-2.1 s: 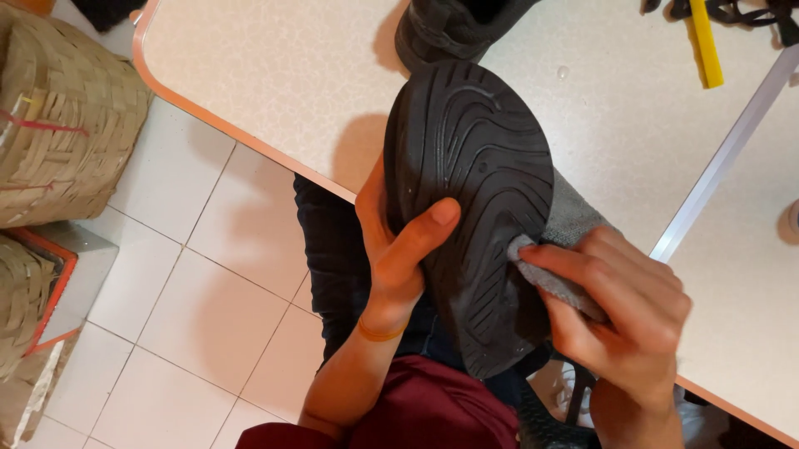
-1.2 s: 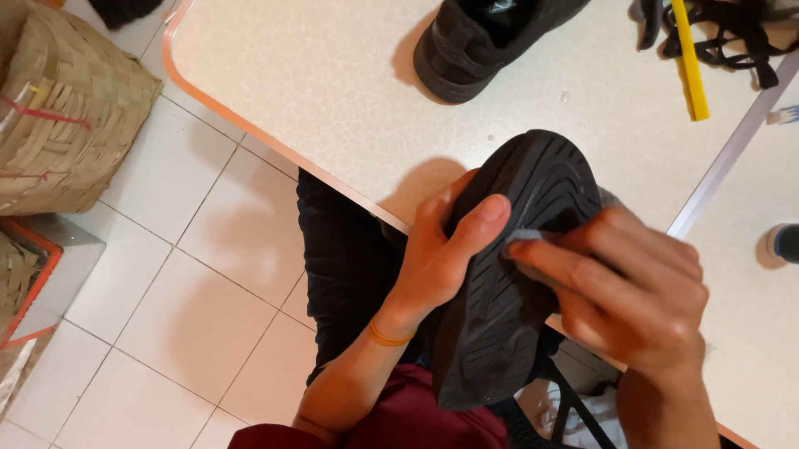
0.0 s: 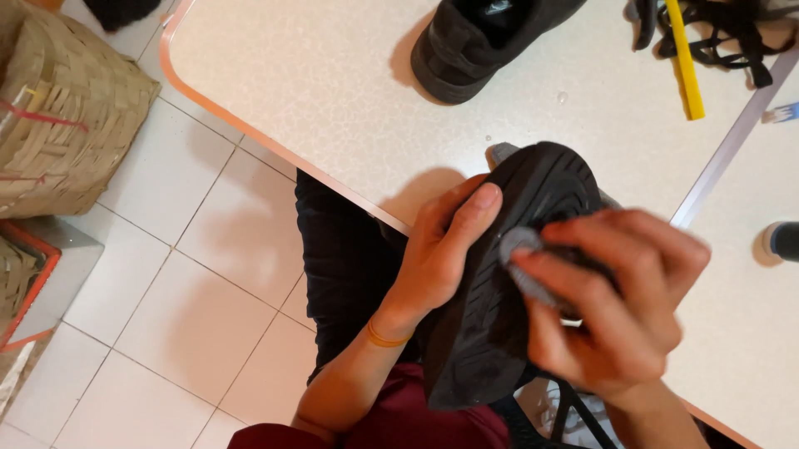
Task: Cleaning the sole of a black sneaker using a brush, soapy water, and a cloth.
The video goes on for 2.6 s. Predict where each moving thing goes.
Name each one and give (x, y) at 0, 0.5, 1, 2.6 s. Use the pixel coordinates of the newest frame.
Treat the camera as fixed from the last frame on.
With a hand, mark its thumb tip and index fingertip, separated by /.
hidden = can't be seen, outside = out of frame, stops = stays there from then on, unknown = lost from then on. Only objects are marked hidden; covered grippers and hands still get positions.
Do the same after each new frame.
black sneaker without laces: (502, 274) (499, 272) (500, 270) (443, 259)
grey cleaning cloth: (537, 264) (549, 254) (540, 229) (588, 218)
left hand: (490, 188)/(496, 222) (484, 192)/(514, 203) (482, 202)/(507, 212) (342, 140)/(380, 147)
right hand: (524, 252)/(530, 250) (528, 228)/(534, 223) (525, 257)/(512, 242) (760, 192)/outside

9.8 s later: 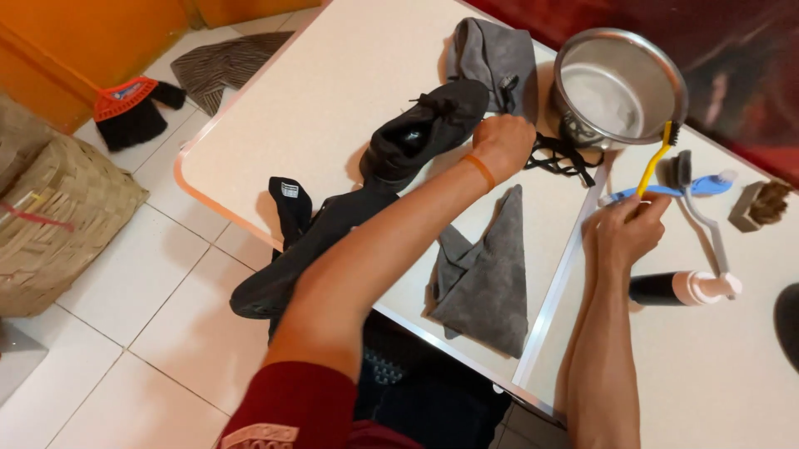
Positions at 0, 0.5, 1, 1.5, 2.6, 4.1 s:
black sneaker without laces: (312, 243) (312, 243) (312, 243) (312, 243) (331, 236) (373, 237)
grey cleaning cloth: (484, 277) (484, 277) (484, 277) (484, 277) (355, 264) (446, 271)
yellow brush: (654, 162) (669, 164) (677, 169) (542, 143) stops
black brush: (508, 97) (522, 96) (371, 178) (458, 254) (309, 267) (354, 281)
left hand: (510, 145)/(521, 149) (502, 137)/(518, 121) (357, 233)/(365, 190) (449, 303)/(450, 277) (321, 303)/(295, 258) (353, 302)/(341, 265)
right hand: (640, 200)/(639, 199) (647, 202)/(649, 199) (656, 202)/(657, 195) (557, 170)/(561, 155) (359, 245)/(346, 236) (466, 220)/(439, 214)

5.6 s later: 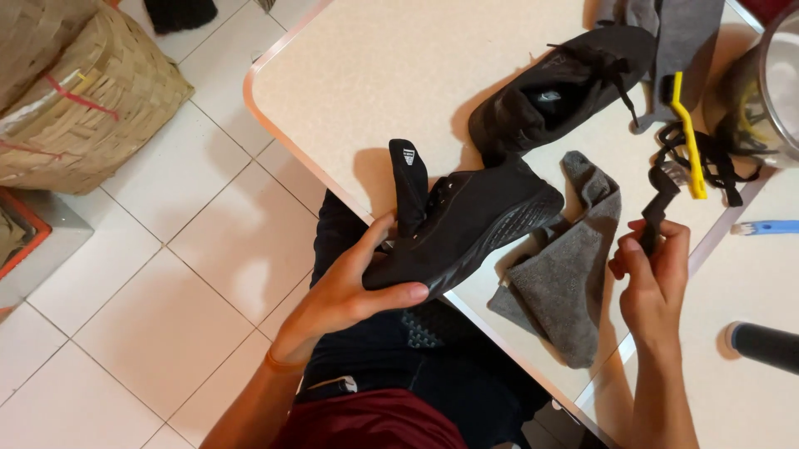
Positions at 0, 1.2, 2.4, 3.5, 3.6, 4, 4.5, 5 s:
black sneaker without laces: (464, 227) (504, 244) (521, 255) (481, 277) (480, 279) (487, 274) (523, 230) (488, 230)
black sneaker with laces: (559, 94) (559, 94) (559, 94) (501, 81) (478, 55) (533, 14) stops
grey cleaning cloth: (564, 268) (564, 268) (564, 268) (564, 268) (564, 268) (576, 279) (578, 317) (587, 328)
black brush: (658, 206) (640, 250) (612, 241) (618, 111) stops
left hand: (423, 288)/(416, 208) (467, 289)/(469, 256) (535, 256)/(542, 234) (533, 267)/(526, 238) (533, 265)/(521, 238) (546, 251)/(516, 241) (558, 213)/(529, 224) (557, 232)/(567, 210)
right hand: (633, 239)/(641, 229) (591, 249)/(607, 239) (551, 245)/(561, 233) (488, 146)/(514, 122) (474, 121)/(500, 95) (575, 169)/(583, 142) (602, 283)/(619, 257) (598, 228)/(615, 211)

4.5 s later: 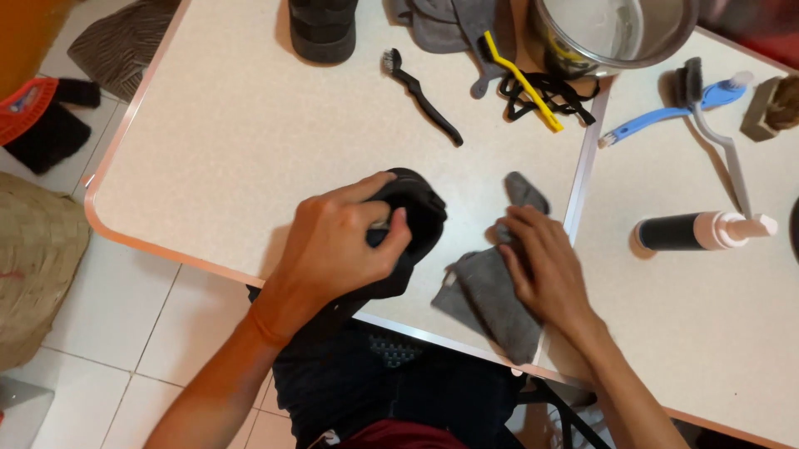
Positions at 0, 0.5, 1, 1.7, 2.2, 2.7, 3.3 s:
black sneaker without laces: (381, 243) (361, 252) (383, 252) (389, 277) (393, 262) (379, 254) (369, 245)
left hand: (402, 216)/(388, 234) (419, 228)/(428, 200) (433, 224)/(422, 232) (457, 245)/(446, 248) (444, 217)/(439, 223) (435, 197)/(441, 201) (426, 199)/(437, 208)
right hand: (498, 247)/(500, 218) (451, 209)/(455, 189) (464, 203)/(478, 195) (468, 208)/(446, 208) (467, 208)/(442, 203) (467, 205)/(447, 198) (462, 208)/(444, 196)

